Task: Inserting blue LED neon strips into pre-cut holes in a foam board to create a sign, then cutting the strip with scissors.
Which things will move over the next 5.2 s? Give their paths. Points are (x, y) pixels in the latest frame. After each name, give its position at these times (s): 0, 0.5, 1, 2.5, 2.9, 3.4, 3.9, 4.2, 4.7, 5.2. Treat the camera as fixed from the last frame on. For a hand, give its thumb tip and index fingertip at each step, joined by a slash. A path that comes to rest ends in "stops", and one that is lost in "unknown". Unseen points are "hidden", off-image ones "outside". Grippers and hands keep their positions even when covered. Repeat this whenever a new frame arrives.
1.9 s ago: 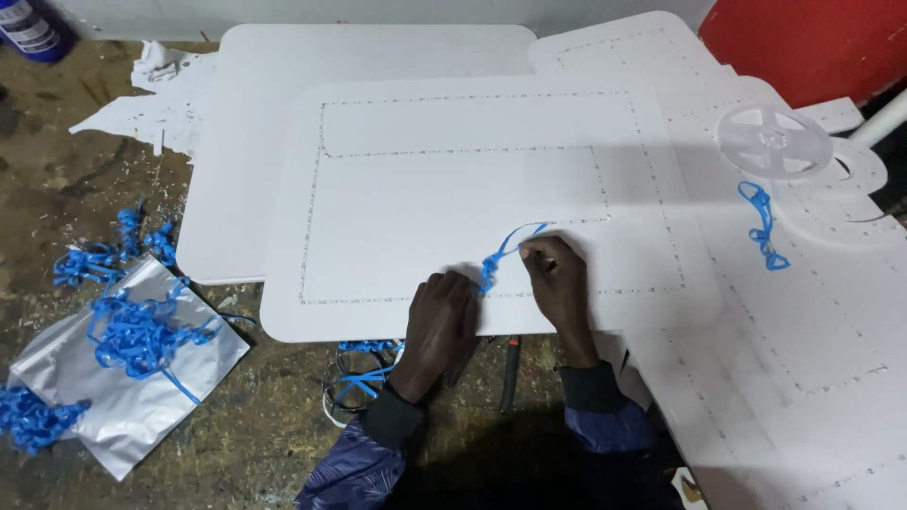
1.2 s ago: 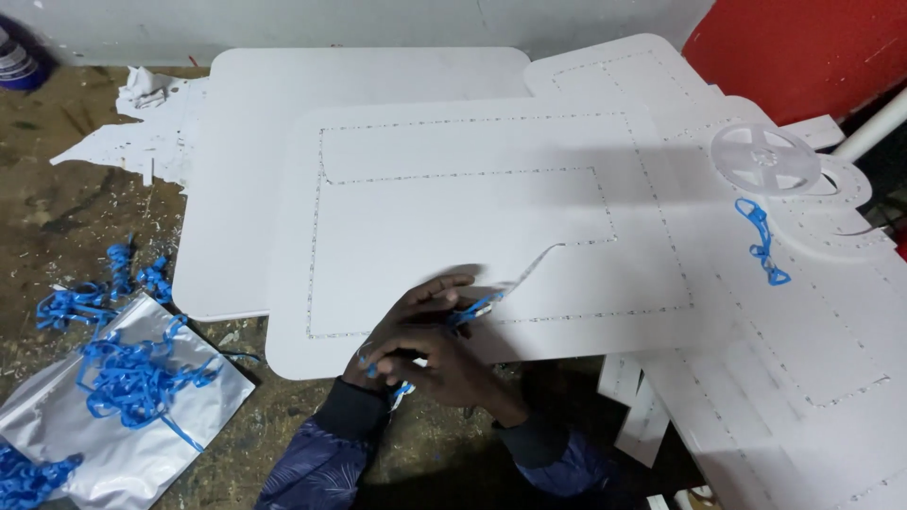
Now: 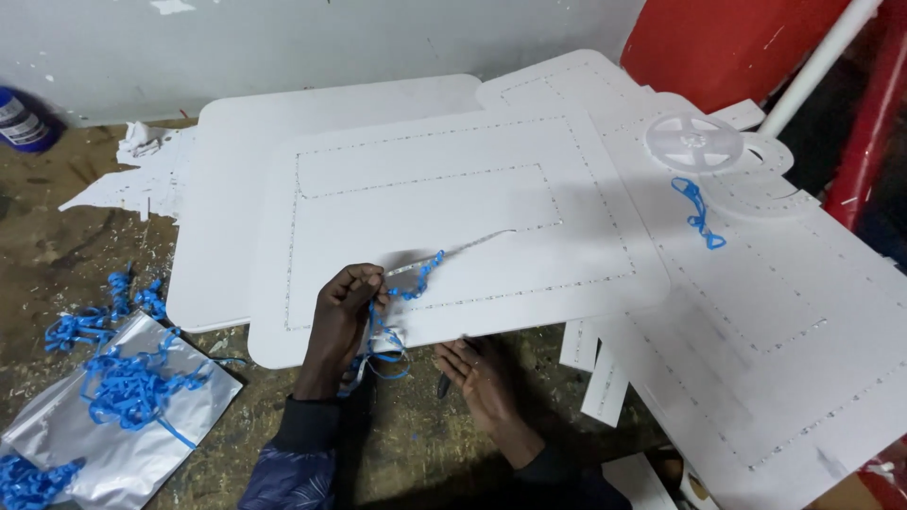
white foam board with LED strip outlines: (456, 234) (494, 212) (520, 243) (499, 224) (504, 229) (503, 184) (498, 191) (498, 191) (491, 201) (496, 224)
LED strip with curly blue backing: (408, 269) (385, 290) (404, 289) (386, 256) (359, 261) (394, 254) (394, 254) (427, 234) (429, 237) (469, 281)
left hand: (377, 280)/(383, 274) (342, 303)/(348, 298) (330, 311)/(317, 280) (356, 272)/(360, 256) (339, 298)/(317, 280) (455, 319)/(466, 297) (467, 289)/(473, 278) (423, 231)/(419, 220) (417, 243)/(417, 246) (451, 290)/(452, 294)
right hand: (461, 353)/(451, 335) (509, 272)/(515, 274) (560, 352)/(589, 330) (561, 318)/(574, 309) (547, 312)/(554, 305) (572, 232)/(570, 224) (497, 265)/(501, 243) (443, 304)/(456, 260) (429, 323)/(415, 281) (480, 353)/(463, 333)

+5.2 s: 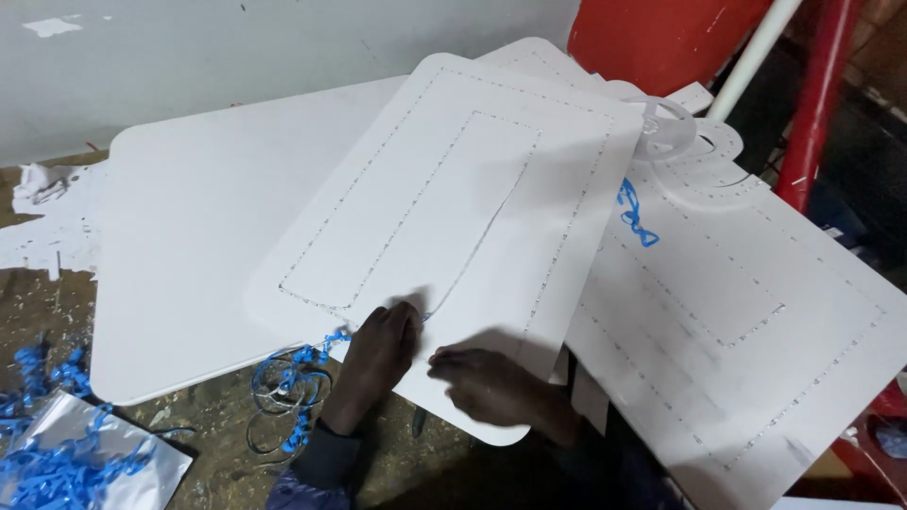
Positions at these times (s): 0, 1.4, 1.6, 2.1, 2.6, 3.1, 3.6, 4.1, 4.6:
LED strip with curly blue backing: (429, 313) (487, 261) (489, 259) (489, 260) (492, 247) (518, 198) (523, 189) (521, 184) (519, 178)
left hand: (410, 327)/(412, 332) (474, 279)/(477, 282) (471, 273)/(472, 291) (471, 238)/(474, 197) (525, 188)/(527, 201) (518, 187)/(527, 198) (518, 175)/(527, 191) (516, 169)/(528, 183) (514, 161)/(527, 172)
right hand: (448, 393)/(429, 374) (498, 272)/(493, 254) (505, 229)/(504, 224) (499, 231)/(499, 215) (489, 220)/(492, 209) (538, 158)/(533, 137) (548, 154)/(542, 136) (549, 159)/(539, 143) (549, 159)/(539, 142)

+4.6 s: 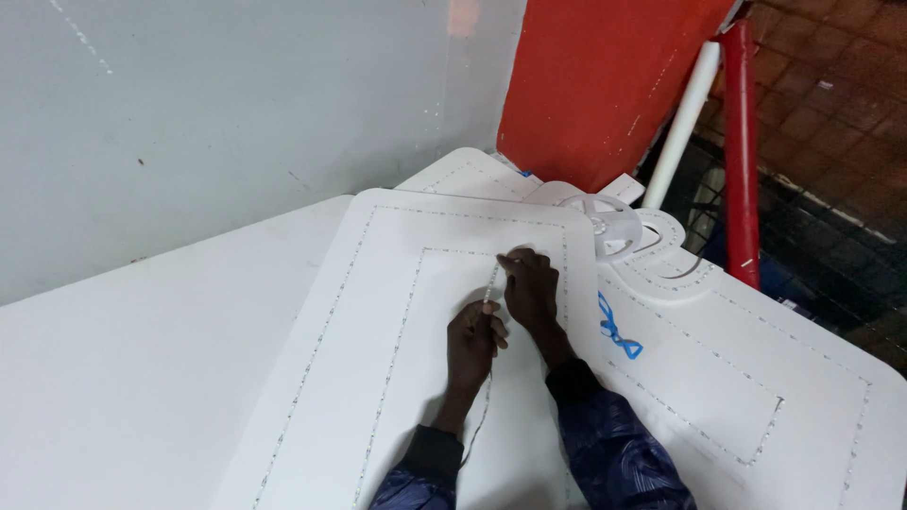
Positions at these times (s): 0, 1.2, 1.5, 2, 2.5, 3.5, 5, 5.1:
left hand: (485, 301)/(500, 308) (496, 328)/(504, 340) (493, 327)/(493, 333) (506, 320)/(499, 337) (510, 323)/(500, 338) (504, 322)/(499, 333) (492, 315)/(487, 334) (492, 316)/(488, 335)
right hand: (513, 278)/(498, 261) (497, 245)/(492, 242) (501, 259)/(497, 244) (496, 244)/(492, 236) (496, 248)/(488, 238) (500, 241)/(493, 234) (492, 250)/(491, 245) (491, 251)/(490, 248)

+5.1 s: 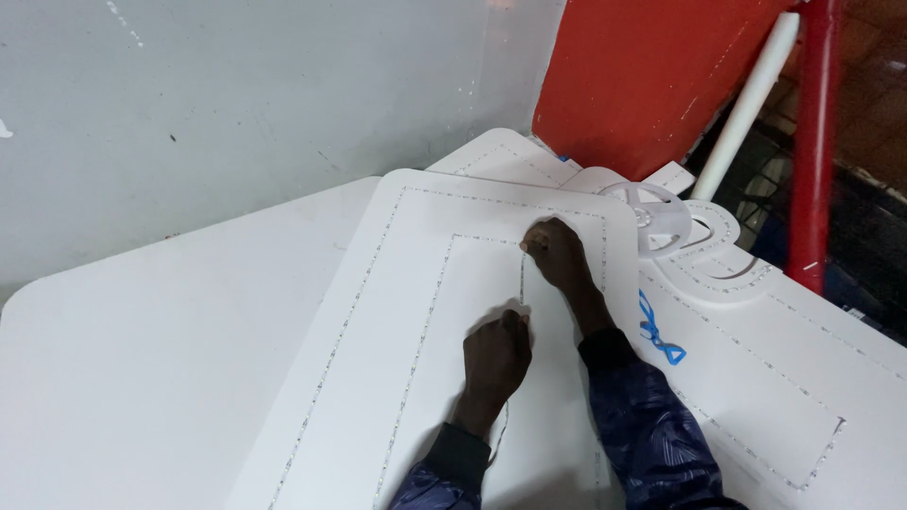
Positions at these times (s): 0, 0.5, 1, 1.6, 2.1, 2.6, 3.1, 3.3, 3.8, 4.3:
LED strip with curly blue backing: (522, 309) (525, 313) (531, 320) (514, 379) (504, 407) (494, 448) (499, 475) (498, 474) (505, 481) (502, 485)
left hand: (522, 315)/(517, 334) (520, 309)/(532, 325) (528, 319)/(543, 329) (515, 400)/(504, 368) (502, 422)/(502, 398) (490, 472)/(500, 457) outside/(497, 487) outside/(494, 487) outside/(505, 491) outside/(502, 495)
right hand: (524, 243)/(522, 239) (522, 243)/(522, 240) (526, 249)/(522, 244) (530, 248)/(525, 249) (533, 333)/(536, 293) (526, 406)/(528, 362) (530, 440)/(527, 393) (537, 438)/(530, 393) (551, 433)/(537, 395) (564, 428)/(555, 384)

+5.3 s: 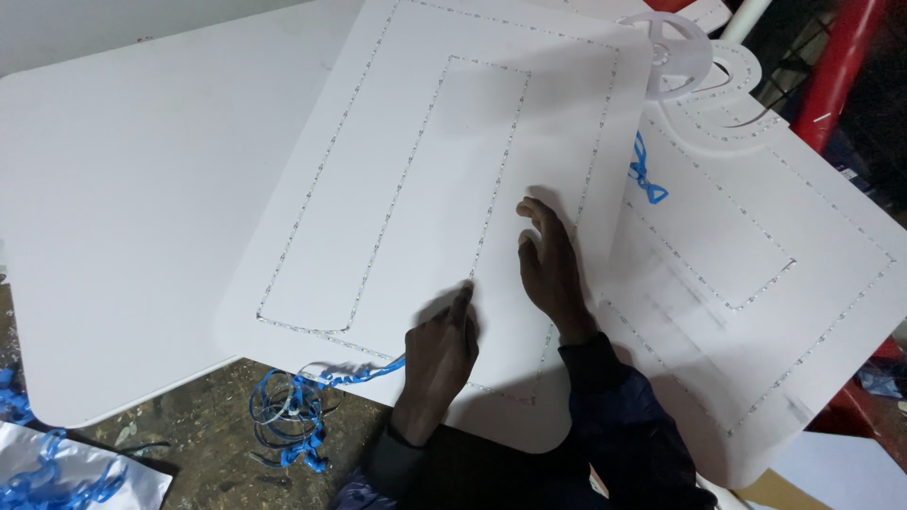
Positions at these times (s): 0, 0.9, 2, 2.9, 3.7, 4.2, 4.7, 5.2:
LED strip with curly blue backing: (471, 278) (470, 278) (469, 272) (475, 276) (468, 283) (461, 289) (459, 294) (464, 303)
left hand: (464, 319)/(470, 283) (463, 322)/(469, 289) (455, 313)/(464, 280) (461, 312)/(469, 285) (462, 305)/(453, 315) (456, 305)/(455, 322) (453, 305)/(462, 321) (461, 309)/(467, 326)
right hand: (527, 238)/(523, 202) (524, 239)/(514, 210) (494, 138)/(515, 99) (471, 278)/(473, 242) (498, 277)/(472, 248) (505, 257)/(495, 225) (504, 258)/(487, 227) (504, 231)/(498, 193)

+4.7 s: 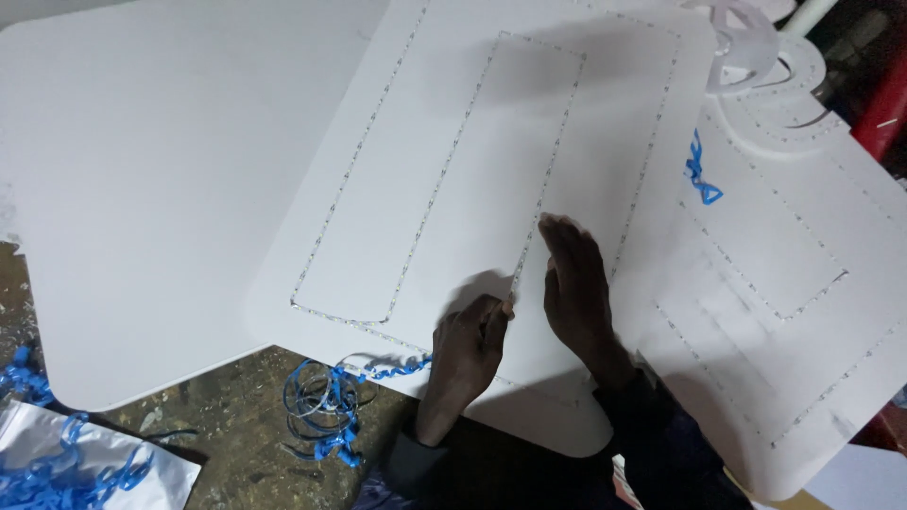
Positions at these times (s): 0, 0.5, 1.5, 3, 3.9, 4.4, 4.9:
LED strip with curly blue backing: (512, 293) (517, 303) (495, 327) (487, 354) (462, 325) (448, 332) (432, 369)
cutters with black and orange handles: hidden hidden hidden hidden (466, 427) (470, 401) (455, 403)
left hand: (507, 305)/(512, 321) (515, 309)/(518, 327) (492, 366)/(489, 312) (491, 379)/(490, 342) (482, 370)/(475, 340) (460, 376)/(461, 337) (418, 404)/(412, 384)
right hand: (554, 257)/(539, 223) (561, 230)/(562, 189) (561, 227)/(541, 190) (534, 347)/(498, 328) (512, 460)/(494, 447) (457, 417)/(458, 369) (477, 431)/(451, 406)

